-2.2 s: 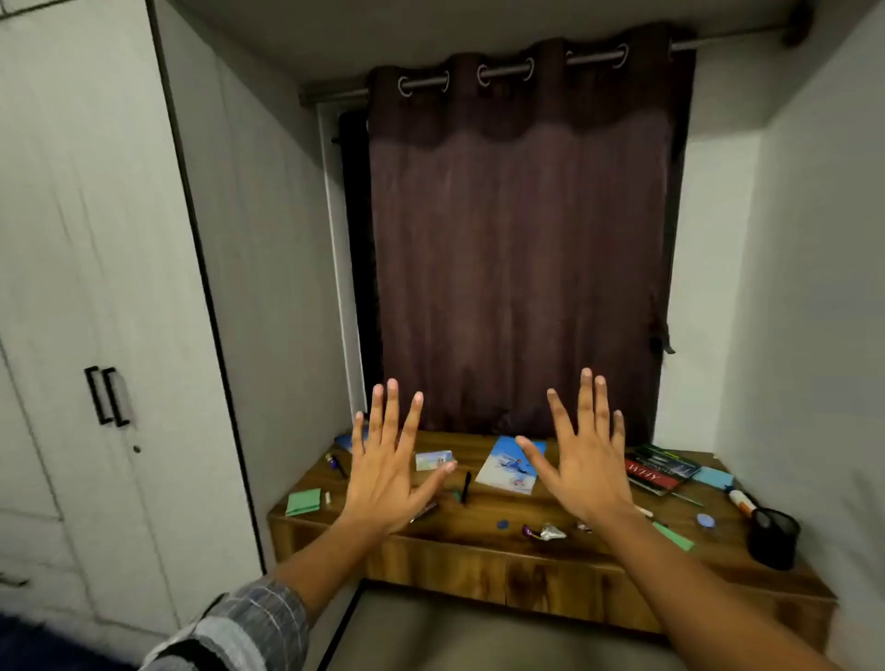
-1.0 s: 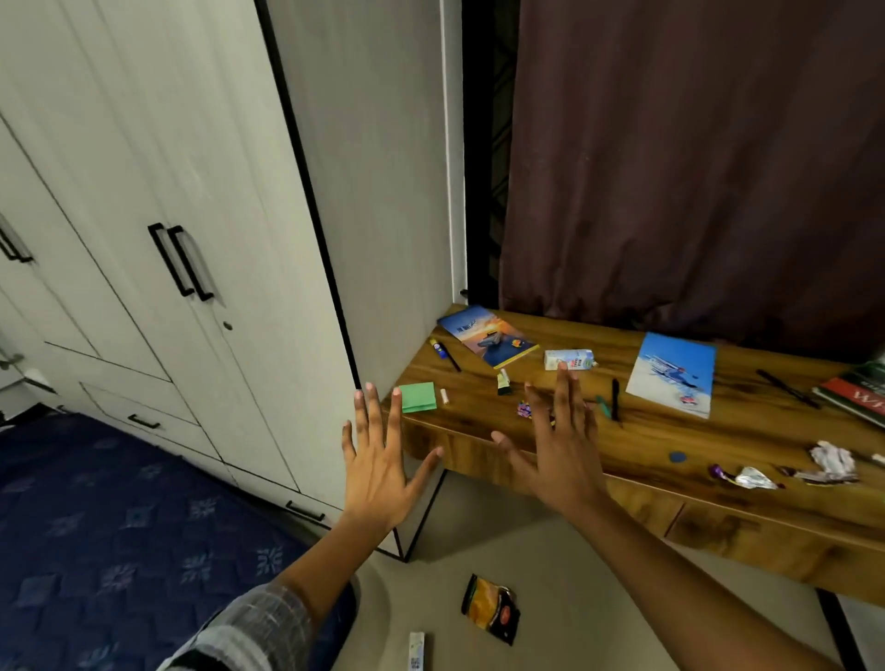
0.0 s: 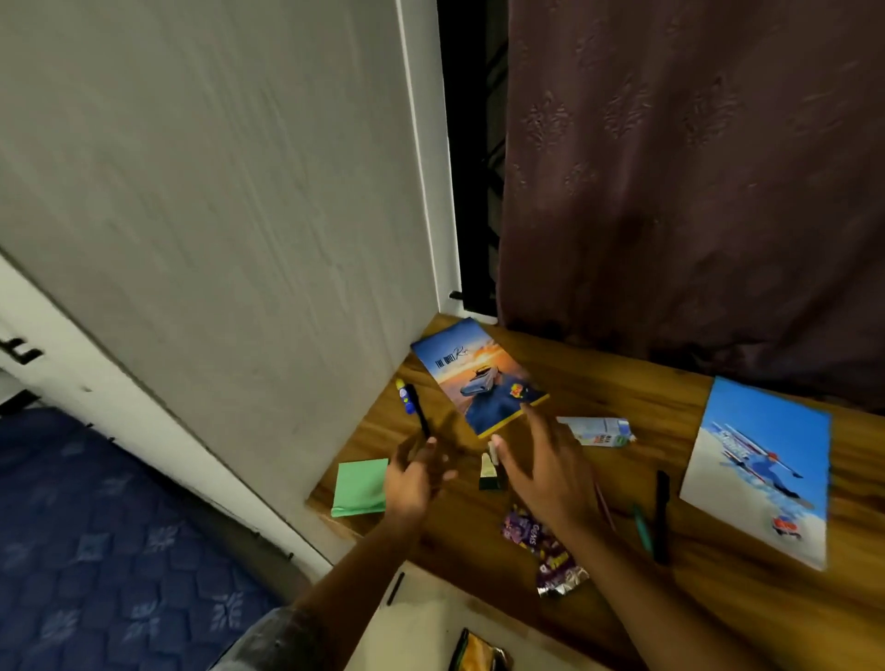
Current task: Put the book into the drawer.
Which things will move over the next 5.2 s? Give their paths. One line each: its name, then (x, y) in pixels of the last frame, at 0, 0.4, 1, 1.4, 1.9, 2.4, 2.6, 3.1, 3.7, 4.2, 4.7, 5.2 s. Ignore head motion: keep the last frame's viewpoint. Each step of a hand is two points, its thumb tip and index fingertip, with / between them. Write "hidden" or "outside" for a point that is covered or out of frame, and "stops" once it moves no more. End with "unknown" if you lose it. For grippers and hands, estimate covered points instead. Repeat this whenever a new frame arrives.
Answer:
notebook with sunset car cover: (477, 375) (465, 357) (463, 366) (470, 363) (478, 425) (484, 484) stops
wooden desk drawer: (521, 630) (521, 630) (521, 630) (521, 630) (521, 630) (521, 630) (521, 630) (521, 630) (521, 630) (502, 620) (514, 640) outside
right hand: (498, 438)/(524, 406) (509, 387)/(506, 388) (512, 372)/(514, 375) (522, 371)/(525, 375) (531, 436)/(538, 421) (525, 501)/(534, 484) (522, 508)/(532, 489) (526, 660)/(535, 649) outside outside/(570, 637) outside/(564, 657) outside

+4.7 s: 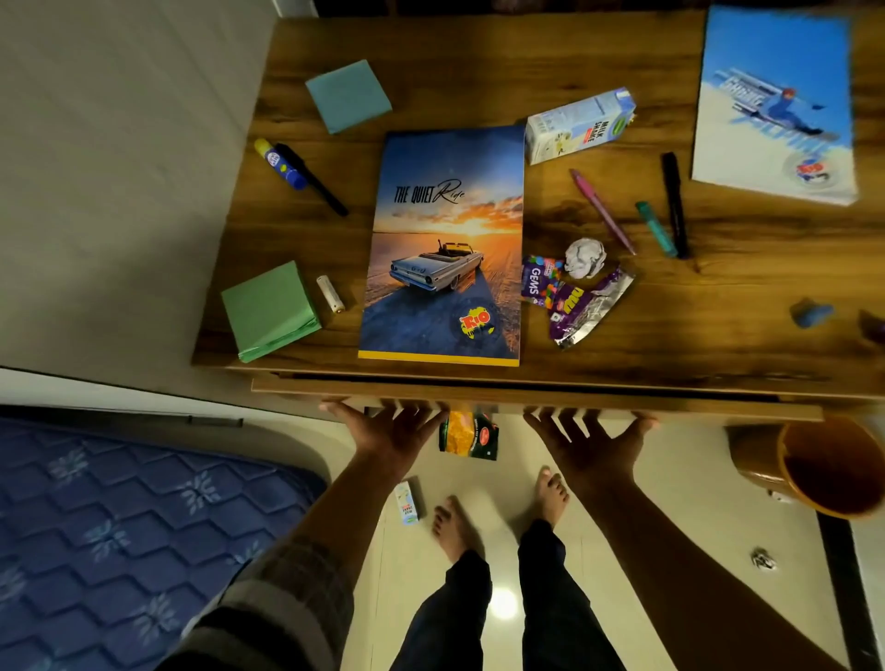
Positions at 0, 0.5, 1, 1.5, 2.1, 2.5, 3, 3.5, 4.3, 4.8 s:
notebook with sunset car cover: (447, 242) (447, 242) (447, 242) (447, 242) (445, 240) (437, 234) (363, 558) (396, 480) (380, 444) (370, 435)
wooden desk drawer: (526, 401) (534, 469) (530, 488) (522, 519) stops
left hand: (326, 393)/(404, 387) (330, 486)/(387, 478) unknown
right hand: (643, 404)/(573, 395) (644, 513)/(594, 494) unknown

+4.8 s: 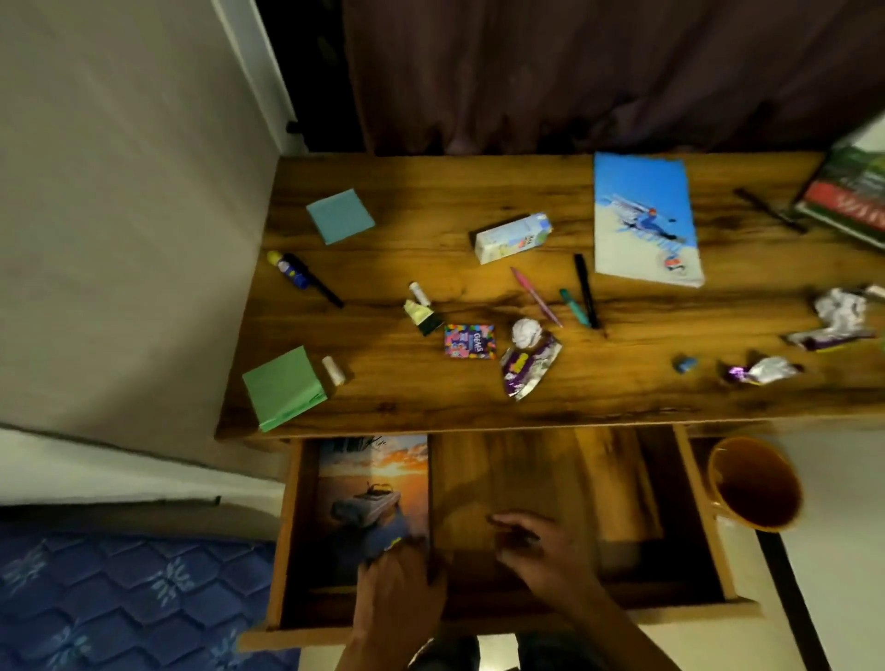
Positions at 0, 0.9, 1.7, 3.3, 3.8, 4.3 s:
blue notebook with skier cover: (644, 217) (644, 217) (646, 218) (587, 507) (456, 568) (403, 498)
left hand: (439, 549)/(427, 538) (662, 313)/(663, 310) (648, 249)/(615, 234) unknown
right hand: (488, 552)/(486, 518) (726, 324)/(724, 314) (707, 249)/(704, 250) (661, 520)/(659, 477) (517, 559)/(510, 525) (442, 471)/(449, 445)

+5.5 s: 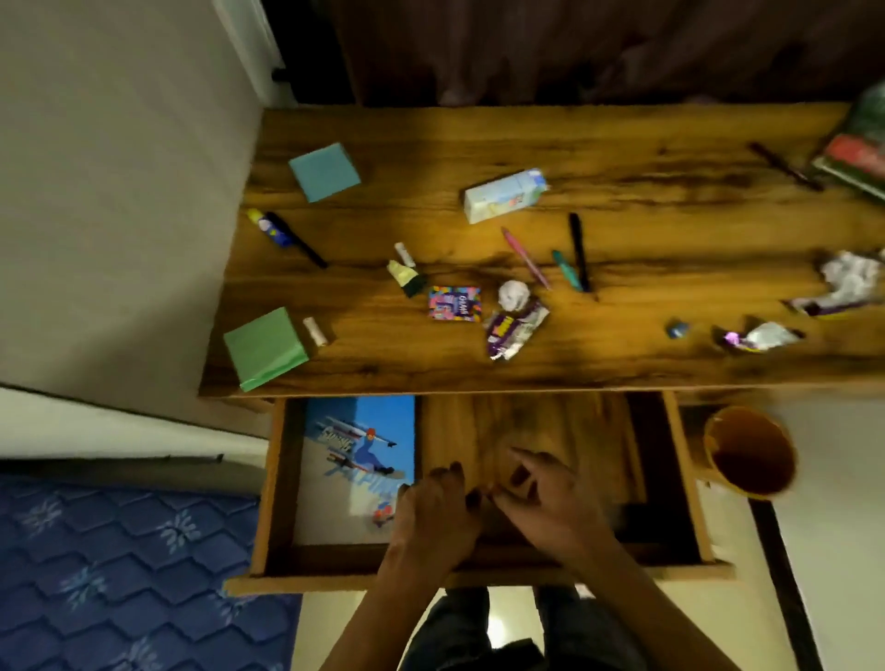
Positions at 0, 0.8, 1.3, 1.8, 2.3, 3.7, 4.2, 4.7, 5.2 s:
green and red WHY book: (857, 145) (857, 145) (857, 145) (857, 145) (857, 145) outside (859, 268) outside outside
left hand: (482, 483)/(463, 470) outside outside outside outside outside/(844, 128) (860, 257)/(815, 290) outside outside
right hand: (486, 482)/(501, 444) outside outside outside outside outside outside outside outside

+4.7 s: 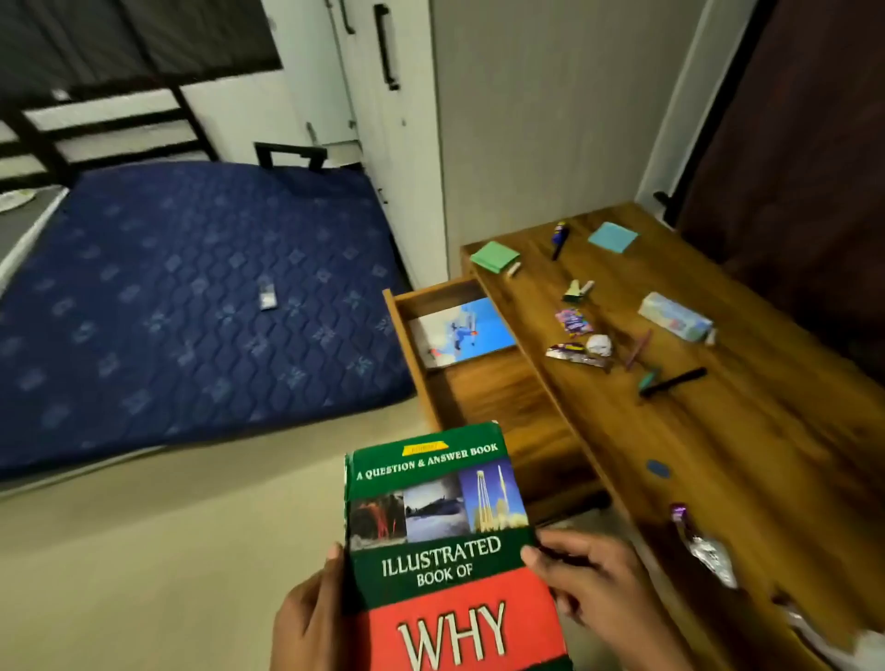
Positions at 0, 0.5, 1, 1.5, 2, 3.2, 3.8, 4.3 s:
green and red WHY book: (445, 564) (198, 481) (343, 262) (464, 219) (472, 244) (490, 279) (483, 267) (477, 179)
left hand: (343, 539)/(366, 602) (178, 508)/(201, 561) (314, 313)/(302, 359) (447, 293)/(418, 311) (472, 320)/(453, 329) (472, 354)/(468, 360) (459, 361)/(454, 355) (446, 344)/(441, 345)
right hand: (520, 560)/(522, 542) (352, 491)/(353, 479) (431, 358)/(436, 354) (502, 363)/(509, 373) (476, 398)/(472, 408) (503, 428)/(508, 433) (495, 425)/(497, 431) (467, 391)/(479, 393)

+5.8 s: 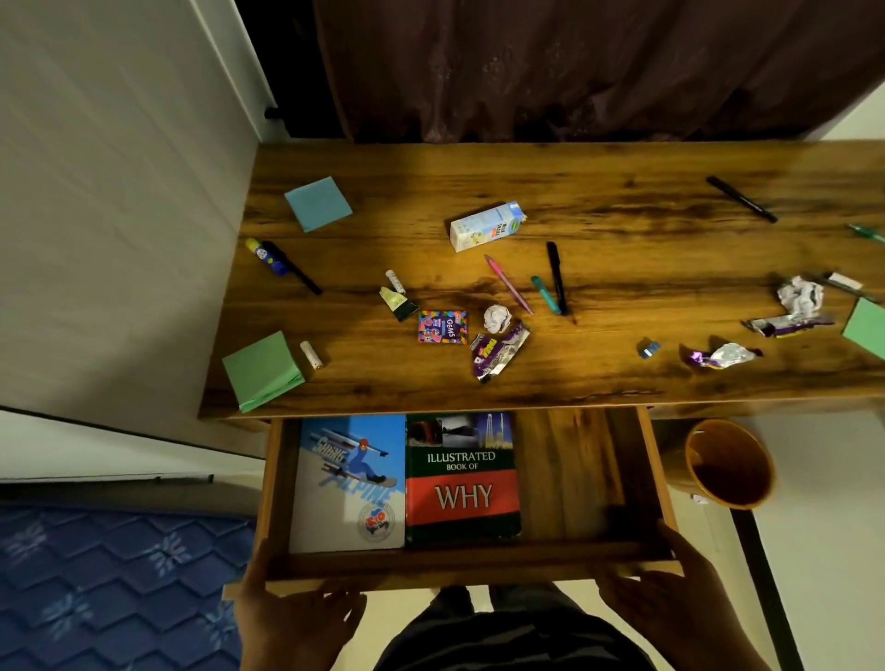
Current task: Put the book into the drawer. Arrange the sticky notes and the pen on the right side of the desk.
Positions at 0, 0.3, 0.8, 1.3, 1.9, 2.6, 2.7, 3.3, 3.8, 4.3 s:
wooden desk drawer: (463, 498) (464, 480) (461, 458) (462, 437) (457, 417) (433, 419) stops
green sticky note pad: (263, 371) (263, 371) (263, 371) (263, 371) (263, 371) (263, 371) (263, 371) (265, 367) (292, 379) (381, 442)
left hand: (290, 527)/(341, 526) (274, 499)/(332, 491) (266, 466)/(337, 476) (262, 435)/(337, 440) (265, 406)/(342, 402) (295, 427)/(340, 427) (281, 431)/(319, 422) (265, 383)/(238, 365) (297, 432)/(258, 357) (387, 486)/(345, 386)
right hand: (646, 525)/(626, 543) (648, 496)/(621, 509) (648, 448)/(608, 464) (652, 414)/(608, 440) (651, 386)/(599, 415) (555, 405)/(521, 410) (518, 401)/(484, 407) (413, 360)/(392, 369) (426, 368)/(410, 370) (460, 408)/(448, 403)

